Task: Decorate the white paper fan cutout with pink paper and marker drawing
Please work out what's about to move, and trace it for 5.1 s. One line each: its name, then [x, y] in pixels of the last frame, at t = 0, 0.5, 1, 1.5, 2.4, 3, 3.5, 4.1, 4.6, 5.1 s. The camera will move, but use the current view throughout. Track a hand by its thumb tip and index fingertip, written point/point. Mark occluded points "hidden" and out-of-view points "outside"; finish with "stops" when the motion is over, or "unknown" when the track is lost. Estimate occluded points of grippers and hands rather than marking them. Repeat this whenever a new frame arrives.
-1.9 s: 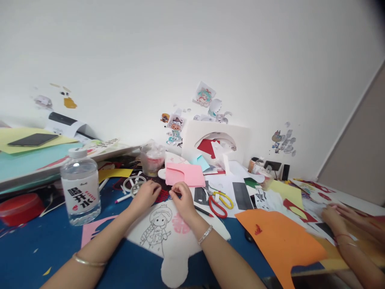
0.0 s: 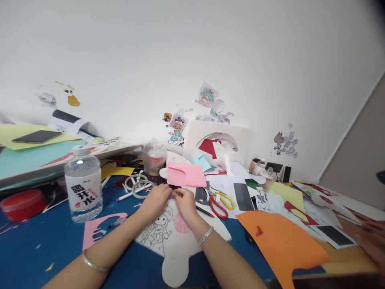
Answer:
left hand: [170, 193]/[171, 198] [170, 191]/[170, 197] [172, 194]/[172, 201] [170, 193]/[173, 196] [172, 194]/[174, 198] [174, 194]/[174, 199] [171, 195]/[170, 202] [155, 191]/[155, 194] [170, 192]/[171, 197] [170, 192]/[168, 198]

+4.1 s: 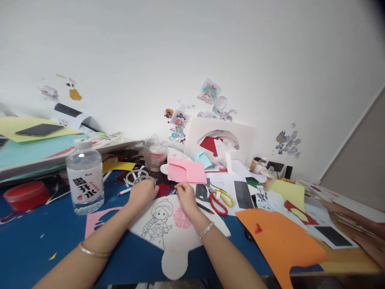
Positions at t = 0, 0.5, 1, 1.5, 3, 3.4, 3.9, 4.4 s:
left hand: [156, 186]/[156, 189] [171, 187]/[171, 193] [170, 188]/[168, 194] [167, 187]/[170, 190] [174, 184]/[171, 190] stops
right hand: [179, 188]/[174, 188] [176, 190]/[171, 190] [175, 191]/[170, 190] [169, 194]/[165, 186] [175, 185]/[171, 184] [175, 185]/[175, 181] [174, 187]/[173, 186] [175, 186]/[174, 186]

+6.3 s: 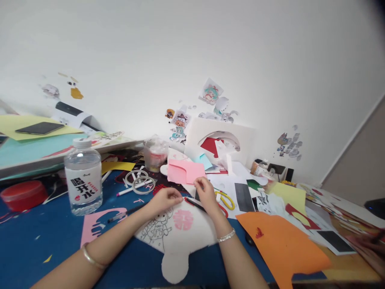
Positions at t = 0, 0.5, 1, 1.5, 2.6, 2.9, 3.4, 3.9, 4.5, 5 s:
small piece of double-sided tape: [183, 198] [193, 209] [191, 208] [191, 210] [191, 209] [190, 209] hidden hidden hidden hidden
left hand: [184, 200]/[182, 201] [189, 214]/[193, 216] [189, 212]/[189, 213] [190, 212]/[189, 214] [190, 212]/[188, 213] [190, 211]/[187, 213] [188, 209]/[187, 213] stops
right hand: [196, 182]/[194, 185] [199, 202]/[198, 205] [194, 210]/[191, 213] [193, 211]/[191, 215] [193, 211]/[190, 215] [194, 210]/[190, 215] [195, 211]/[192, 216] [194, 213]/[192, 218] [195, 215]/[193, 217] [195, 210]/[198, 211]

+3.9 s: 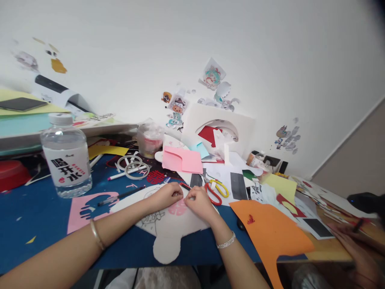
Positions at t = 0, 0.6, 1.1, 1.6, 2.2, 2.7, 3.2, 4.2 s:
white tape roll: [137, 170] [137, 170] [137, 170] [137, 170] [137, 170] [136, 167] [131, 160] [171, 169]
left hand: [182, 196]/[181, 199] [181, 197]/[181, 200] [180, 196]/[181, 199] [172, 186]/[177, 186] [155, 176]/[158, 177] [138, 175]/[140, 173] [139, 163]/[138, 166] [165, 180]/[168, 176]
right hand: [187, 199]/[185, 204] [189, 201]/[187, 203] [189, 197]/[192, 197] [185, 198]/[191, 198] [190, 187]/[194, 193] [196, 185]/[197, 192] [189, 160]/[189, 167] [178, 164]/[178, 170]

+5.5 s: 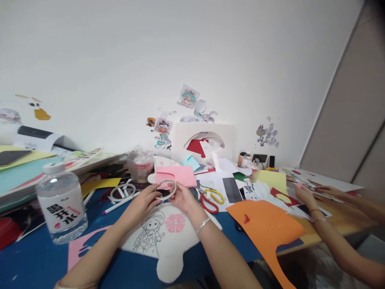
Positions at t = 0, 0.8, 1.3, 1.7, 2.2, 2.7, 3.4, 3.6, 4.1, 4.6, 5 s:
white tape roll: [164, 189] [154, 193] [152, 194] [150, 194] [150, 194] [151, 195] [152, 194] [151, 194] [148, 196] stops
left hand: [160, 200]/[163, 195] [163, 201]/[160, 207] [162, 202]/[162, 207] [162, 201]/[161, 207] [158, 197]/[156, 206] [158, 197]/[157, 205] [155, 195]/[153, 204] [155, 195]/[152, 204] [158, 198]/[156, 205] [155, 198]/[154, 207] [153, 195]/[150, 205]
right hand: [175, 181]/[170, 184] [162, 193]/[162, 186] [162, 194]/[162, 194] [162, 194]/[161, 191] [161, 195]/[162, 187] [161, 196]/[159, 199] stops

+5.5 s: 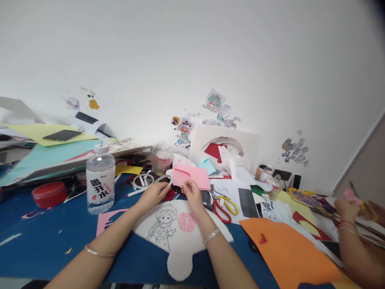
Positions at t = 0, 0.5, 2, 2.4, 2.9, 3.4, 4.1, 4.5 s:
white tape roll: [163, 183] [150, 183] [152, 188] stops
small piece of double-sided tape: [183, 185] [176, 190] stops
left hand: [172, 186]/[169, 194] [167, 186]/[168, 188] [176, 192]/[176, 196] [177, 192]/[178, 197] [178, 189]/[177, 194] [177, 187]/[174, 193] stops
right hand: [184, 185]/[184, 186] [178, 193]/[176, 192] [178, 193]/[175, 192] [181, 192]/[177, 192] [180, 191]/[175, 187] [177, 192]/[172, 186] [178, 191]/[176, 190] [178, 190]/[176, 190]

